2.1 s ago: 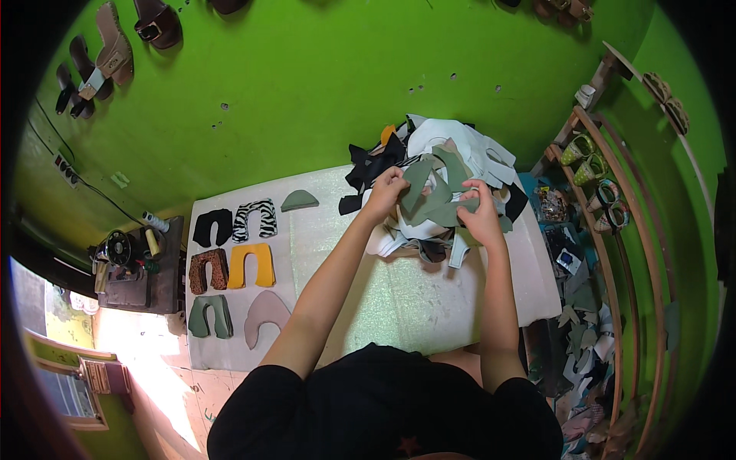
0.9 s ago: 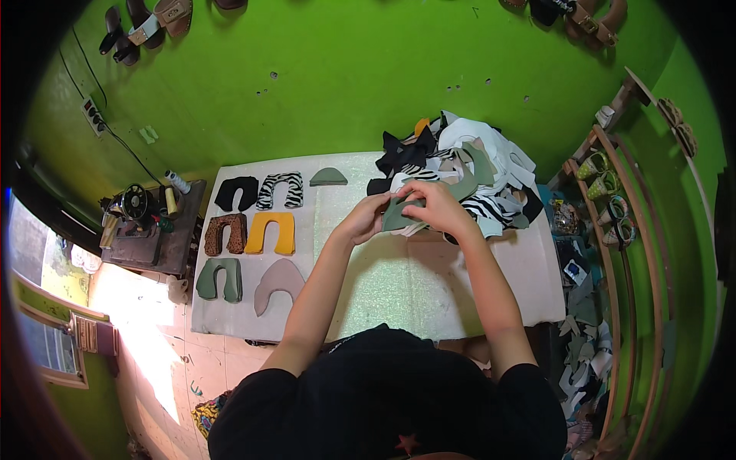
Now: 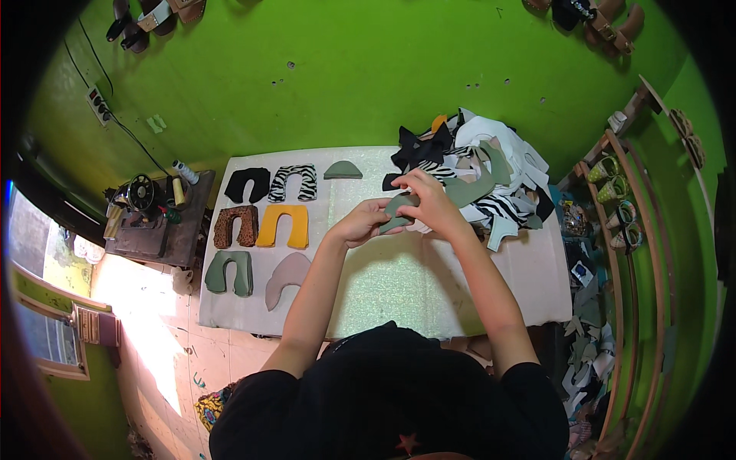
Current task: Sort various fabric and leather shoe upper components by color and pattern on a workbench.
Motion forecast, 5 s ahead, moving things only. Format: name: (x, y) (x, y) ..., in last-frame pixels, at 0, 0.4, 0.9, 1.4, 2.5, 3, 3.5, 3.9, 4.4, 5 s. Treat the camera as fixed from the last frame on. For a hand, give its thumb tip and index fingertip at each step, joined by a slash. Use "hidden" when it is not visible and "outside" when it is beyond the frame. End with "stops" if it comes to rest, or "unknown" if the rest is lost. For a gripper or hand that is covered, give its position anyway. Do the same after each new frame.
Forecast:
green half-round toe piece: (398, 210) (368, 208) (343, 175) stops
green U-shaped shoe upper: (490, 177) (490, 177) (490, 177) (490, 177) (484, 177) (486, 155) (475, 147) (423, 195) (374, 242) (316, 247)
left hand: (394, 215)/(407, 206) (358, 214)/(369, 205) (330, 187)/(332, 183) (329, 177)/(330, 174) (451, 203)/(448, 196) (450, 191)/(448, 182) (452, 159)/(447, 147) (396, 192)/(408, 195) (362, 251)/(362, 241) (306, 258)/(321, 259)
right hand: (402, 212)/(398, 186) (380, 207)/(383, 203) (361, 182)/(366, 186) (358, 176)/(364, 176) (483, 179)/(494, 175) (500, 142)/(503, 144) (480, 136)/(480, 132) (435, 182)/(436, 178) (388, 254)/(384, 237) (340, 238)/(338, 240)

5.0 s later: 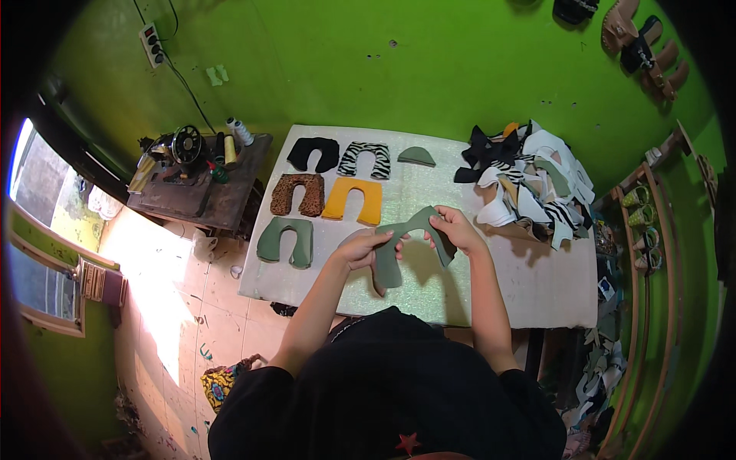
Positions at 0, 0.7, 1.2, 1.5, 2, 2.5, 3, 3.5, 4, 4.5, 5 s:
green U-shaped shoe upper: (414, 223) (305, 229) (288, 228) (288, 227) stops
green U-shaped shoe upper: hidden hidden hidden hidden hidden hidden (532, 187) (547, 172) (565, 171) (550, 169) (491, 165)
left hand: (391, 233)/(403, 237) (288, 237)/(287, 230) (269, 243)/(266, 235) (272, 243)/(268, 234) (303, 233)/(293, 227) (437, 233)/(434, 220) (507, 225)/(508, 213) (529, 200)/(532, 177) (534, 193)/(528, 165) (544, 173)/(546, 173) (500, 164)/(498, 175)
right hand: (430, 218)/(425, 220) (327, 238)/(330, 237) (313, 244)/(319, 241) (308, 247)/(314, 242) (336, 258)/(334, 251) (468, 232)/(467, 226) (543, 195)/(537, 191) (550, 180)/(552, 176) (572, 163)/(573, 164) (557, 170)/(559, 164) (548, 184)/(558, 182)

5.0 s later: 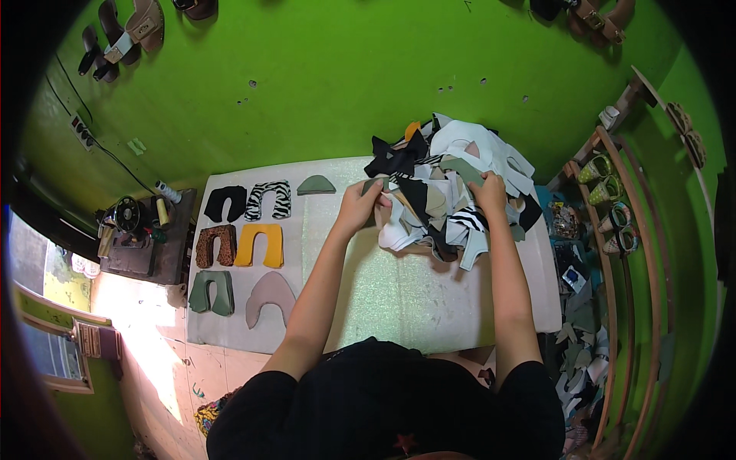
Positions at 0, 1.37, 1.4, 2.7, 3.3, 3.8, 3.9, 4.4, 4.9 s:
green U-shaped shoe upper: (373, 186) (373, 214) (373, 214) (377, 211) (361, 228) (367, 230) (369, 230) stops
green U-shaped shoe upper: (463, 170) (371, 183) (370, 183) (395, 211) (418, 205) (380, 220) (381, 220) (384, 221) (379, 223)
left hand: (381, 183)/(386, 194) (383, 190)/(383, 190) (384, 189)/(383, 190) (380, 199)/(387, 198) (351, 206)/(363, 207) (361, 223)/(377, 228) (361, 222)/(379, 229) (362, 225)/(382, 230) (351, 226)/(379, 236)
right hand: (470, 183)/(484, 177) (433, 210)/(433, 200) (442, 205)/(441, 196) (413, 203)/(415, 194) (418, 200)/(431, 196) (383, 219)/(386, 215) (387, 219)/(388, 215) (397, 217)/(397, 210) (393, 219)/(393, 216)

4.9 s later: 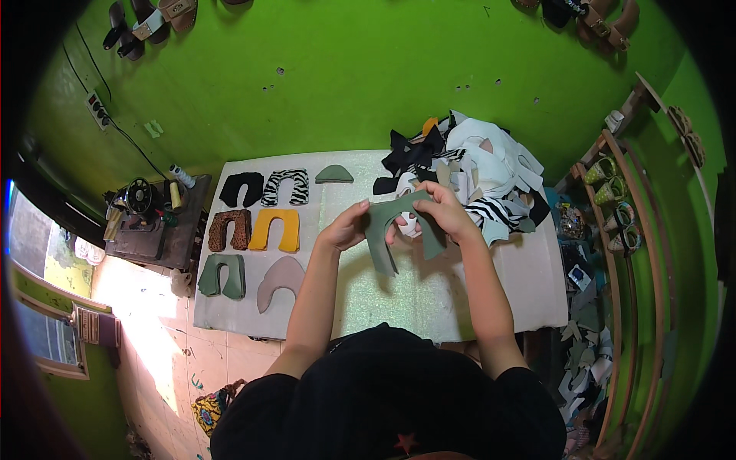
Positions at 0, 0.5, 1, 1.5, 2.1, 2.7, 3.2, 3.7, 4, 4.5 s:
green U-shaped shoe upper: (397, 208) (383, 215) (357, 235) (327, 247) (310, 241) (292, 229) (275, 244) (264, 256) (241, 261) (229, 262)
green U-shaped shoe upper: (401, 205) (384, 214) (352, 238) (315, 252) (295, 246) (276, 232) (262, 246) (252, 257) (232, 261) (220, 261)
left hand: (377, 204)/(402, 217) (371, 217)/(384, 232) (342, 256)/(364, 261) (324, 272)/(334, 264) (302, 246)/(309, 258) (272, 248)/(285, 246) (260, 251)/(273, 253) (242, 267)/(251, 266) (222, 269)/(224, 268) (215, 274)/(213, 271)
right hand: (414, 203)/(414, 200) (398, 225)/(387, 224) (378, 235)/(372, 230) (342, 243)/(346, 238) (322, 241)/(329, 241) (319, 225)/(325, 222) (293, 249)/(297, 256) (281, 258)/(276, 261) (260, 265)/(264, 268) (243, 270)/(250, 264)

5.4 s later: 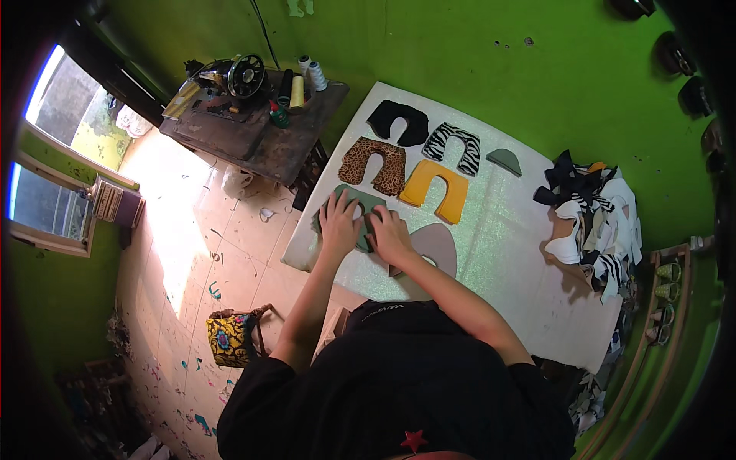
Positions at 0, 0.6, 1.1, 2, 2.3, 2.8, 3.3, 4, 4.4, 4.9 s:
green half-round toe piece: hidden hidden hidden hidden hidden (602, 240) (622, 243) (601, 237) (591, 244) (565, 249)
left hand: (358, 221)/(355, 200) (378, 224)/(364, 198) (508, 263)/(509, 236) (586, 226)/(595, 223) (592, 224)/(596, 214) (583, 217)/(586, 209) (596, 210)/(596, 203) (595, 219)/(593, 219) (589, 236)/(589, 225) (573, 251)/(575, 238)
right hand: (372, 237)/(373, 216) (411, 251)/(411, 236) (523, 262)/(527, 253) (580, 248)/(585, 236) (581, 243)/(583, 238) (605, 247)/(607, 243) (626, 249)/(626, 245) (615, 237)/(616, 239) (598, 234)/(592, 233) (573, 229)/(566, 230)

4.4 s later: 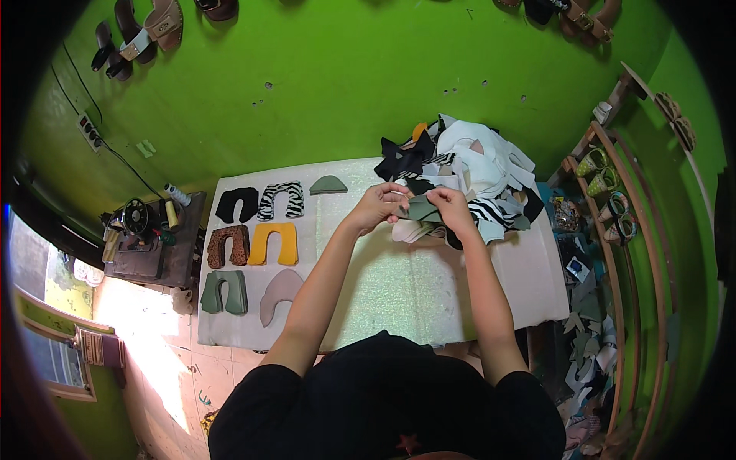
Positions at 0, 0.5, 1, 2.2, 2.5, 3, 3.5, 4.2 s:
green half-round toe piece: (423, 208) (373, 236) (357, 245) (327, 225) (326, 219) (327, 195) (323, 179) (321, 179)
left hand: (406, 204)/(406, 193) (380, 230)/(376, 218) (367, 236)/(362, 225) (341, 237)/(335, 219) (338, 232)/(334, 216) (326, 206)/(327, 203) (319, 191)/(315, 187) (329, 206)/(332, 192)
right hand: (428, 194)/(426, 197) (384, 209)/(382, 213) (366, 216)/(364, 223) (352, 226)/(355, 209) (352, 227)/(355, 210) (347, 198)/(352, 198) (345, 185)/(347, 182) (349, 199)/(342, 188)

